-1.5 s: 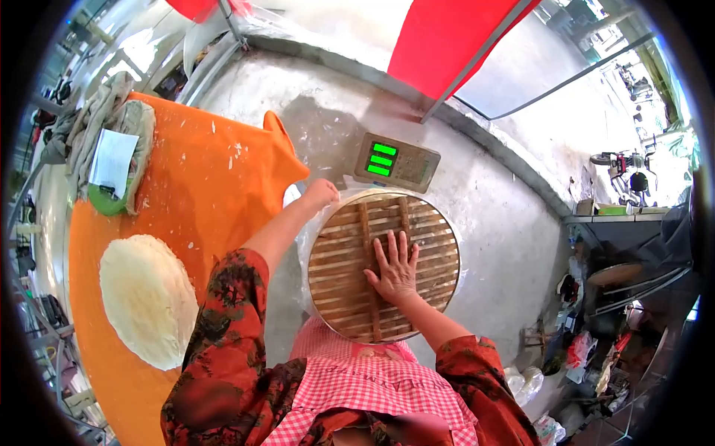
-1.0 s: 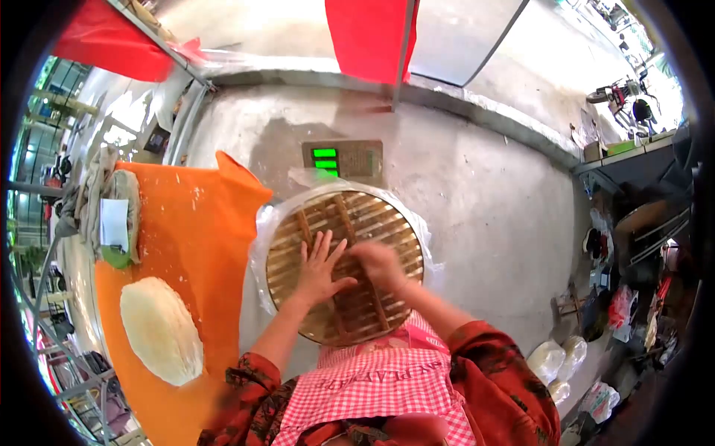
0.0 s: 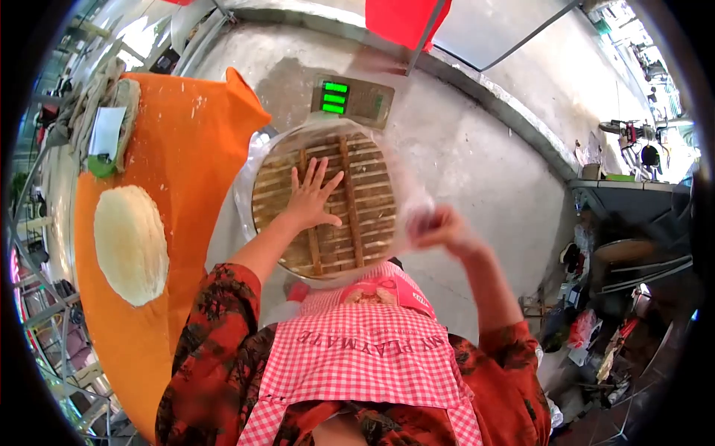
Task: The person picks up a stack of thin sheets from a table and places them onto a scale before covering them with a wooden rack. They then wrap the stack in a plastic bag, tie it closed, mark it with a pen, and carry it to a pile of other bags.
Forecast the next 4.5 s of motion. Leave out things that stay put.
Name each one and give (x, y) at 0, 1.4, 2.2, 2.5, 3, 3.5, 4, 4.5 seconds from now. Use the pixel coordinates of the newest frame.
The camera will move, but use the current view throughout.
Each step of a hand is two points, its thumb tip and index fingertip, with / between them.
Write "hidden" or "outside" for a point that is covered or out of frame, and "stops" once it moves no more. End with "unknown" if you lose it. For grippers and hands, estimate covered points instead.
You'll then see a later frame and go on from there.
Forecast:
round slatted wooden rack: (325, 204) (290, 228) (319, 204) (309, 165) (178, 129) (185, 131) stops
clear plastic bag of thin sheets: (400, 206) (313, 222) (241, 191) (263, 236) (247, 252) (308, 210) (309, 215) (314, 216)
left hand: (337, 224)/(342, 174) (223, 246)/(211, 238) (277, 241)/(257, 223) (263, 248)/(259, 234) (233, 289)/(208, 279) (248, 256)/(264, 239) (230, 252)/(243, 231) (233, 228)/(259, 214)
right hand: (414, 244)/(409, 237) (477, 209)/(480, 196) (414, 211)/(408, 208) (518, 158)/(489, 144) (203, 139)/(204, 140) (402, 107)/(404, 121) (407, 178)/(423, 147) (429, 183)/(427, 181)

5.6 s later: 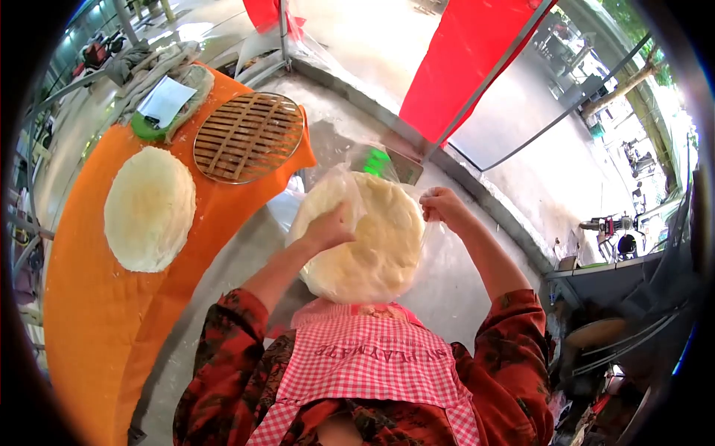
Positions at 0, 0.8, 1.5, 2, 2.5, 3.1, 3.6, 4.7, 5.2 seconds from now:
clear plastic bag of thin sheets: (361, 234) (360, 226) (360, 231) (360, 225) (367, 225) (366, 223) (352, 228) (381, 215) (382, 216)
left hand: (347, 227)/(349, 217) (355, 236)/(362, 225) (371, 233)/(370, 224) (363, 227)/(363, 232) (355, 246)/(352, 249) (375, 223)/(370, 224) (370, 225)/(373, 223) (397, 257)/(399, 251) (403, 255)/(405, 249)
right hand: (420, 198)/(423, 204) (383, 232)/(382, 224) (373, 224)/(374, 227) (372, 208)/(372, 209) (370, 213)/(372, 207) (386, 205)/(381, 200) (362, 227)/(366, 216) (375, 227)/(374, 221) (371, 227)/(371, 222)

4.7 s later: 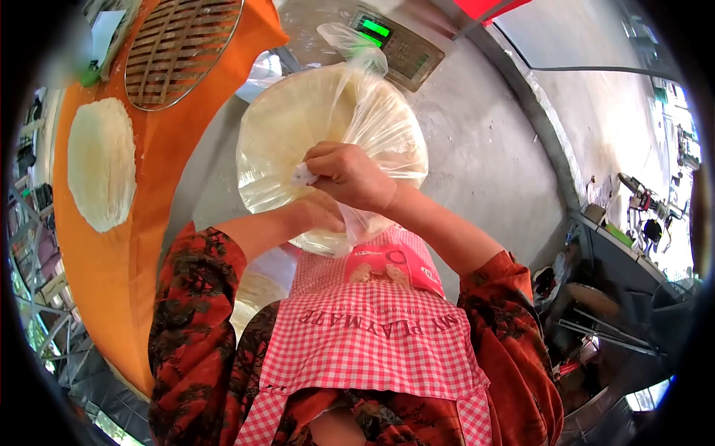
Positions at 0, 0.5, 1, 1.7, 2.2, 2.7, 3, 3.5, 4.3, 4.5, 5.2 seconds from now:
clear plastic bag of thin sheets: (333, 155) (332, 158) (331, 158) (337, 157) (317, 165) (304, 164) (293, 163) (288, 165) (299, 169) (285, 183) (315, 161)
left hand: (363, 210)/(370, 201) (374, 207)/(381, 197) (381, 192)/(388, 179) (382, 175)/(386, 158) (302, 206)/(294, 187) (320, 168)/(314, 164) (315, 166)/(314, 166) (315, 166)/(313, 167) (315, 173)/(314, 167) (309, 176)/(312, 169) (323, 191)/(328, 180)
right hand: (316, 181)/(313, 174) (309, 182)/(308, 176) (302, 182)/(304, 178) (303, 190)/(305, 190) (301, 177)/(310, 172) (316, 210)/(307, 201) (298, 229)/(283, 219) (273, 192)/(260, 178) (306, 206)/(300, 184) (300, 223)/(299, 207) (288, 199)/(299, 194)

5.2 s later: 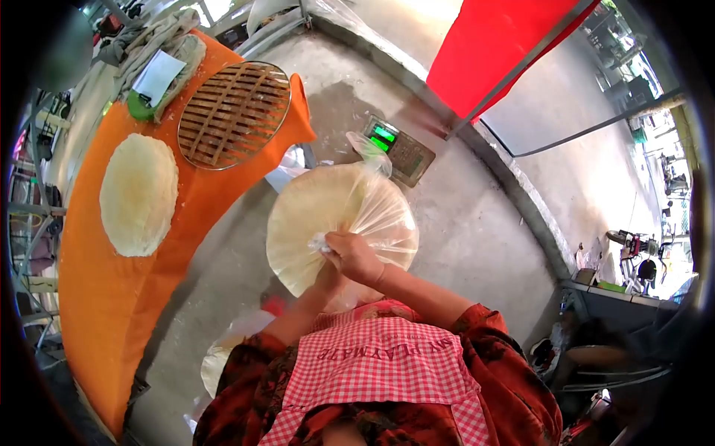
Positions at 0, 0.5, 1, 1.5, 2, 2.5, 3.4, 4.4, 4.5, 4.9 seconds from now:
clear plastic bag of thin sheets: (342, 232) (350, 223) (358, 224) (359, 224) (338, 223) (332, 221) (330, 232) (332, 234) (333, 232) (328, 240)
left hand: (344, 257)/(347, 250) (361, 249)/(361, 238) (387, 216)/(385, 203) (387, 217)/(382, 201) (368, 206)/(357, 187) (359, 203)/(343, 184) (340, 244)/(321, 228) (383, 274)/(382, 265) (371, 276)/(368, 268) (339, 239)/(337, 234)
right hand: (324, 253)/(332, 250) (327, 270)/(332, 264) (331, 272)/(335, 267) (330, 274)/(333, 270) (331, 269)/(335, 264) (331, 264)/(334, 260) (329, 251)/(333, 254) (328, 252)/(332, 255) (327, 246)/(329, 247) (328, 242)/(338, 237)

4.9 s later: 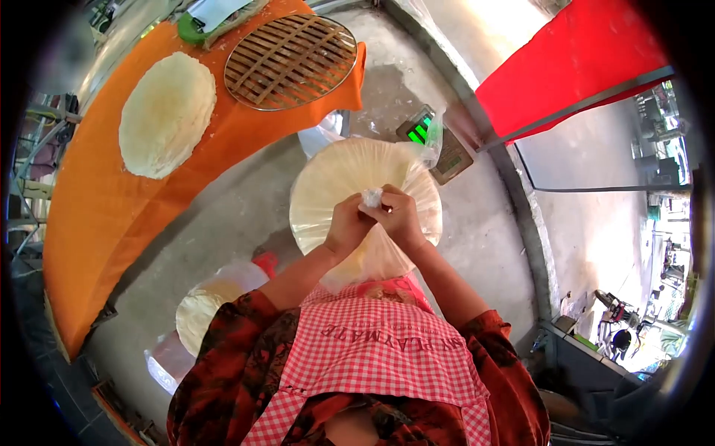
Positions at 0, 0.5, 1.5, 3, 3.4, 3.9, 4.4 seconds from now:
clear plastic bag of thin sheets: (365, 209) (369, 203) (364, 189) (368, 197) (370, 207) (364, 213) (367, 213)
left hand: (375, 212)/(375, 206) (361, 203)/(369, 208) (366, 209)/(368, 207) (350, 210)/(350, 219) (351, 212)/(352, 221) (351, 214)/(350, 223) (360, 215)/(359, 222)
right hand: (366, 210)/(377, 209) (385, 193)/(382, 195) (364, 195)/(364, 194) (402, 208)/(407, 196) (418, 180)/(421, 182) (393, 163)/(412, 163) (357, 244)/(356, 239)

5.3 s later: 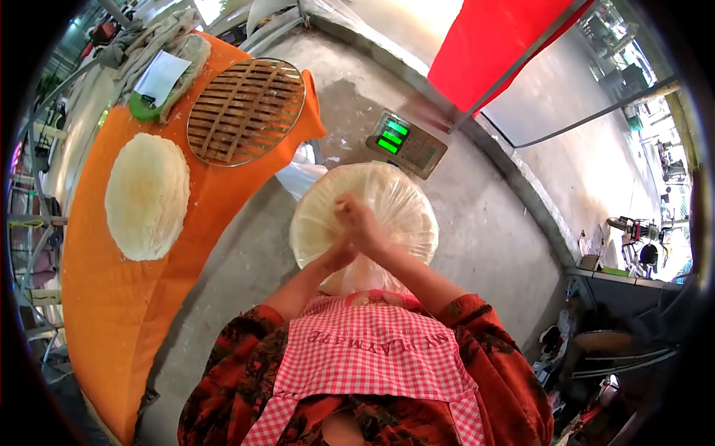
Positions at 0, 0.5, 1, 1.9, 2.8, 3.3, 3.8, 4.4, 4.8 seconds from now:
clear plastic bag of thin sheets: (363, 226) (360, 225) (357, 227) (358, 228) (349, 228) (357, 227) stops
left hand: (361, 230)/(366, 227) (354, 222)/(363, 218) (348, 222)/(361, 231) (357, 231)/(366, 235) (356, 228)/(364, 231) (357, 227)/(366, 234) (355, 228)/(363, 233) (365, 240)/(366, 234) (359, 232)/(360, 227)
right hand: (333, 219)/(333, 205) (392, 190)/(390, 185) (372, 222)/(372, 212) (382, 216)/(380, 212) (380, 199)/(382, 191) (384, 182)/(388, 181) (358, 215)/(361, 218) (367, 237)/(363, 232) (366, 234)/(365, 231)

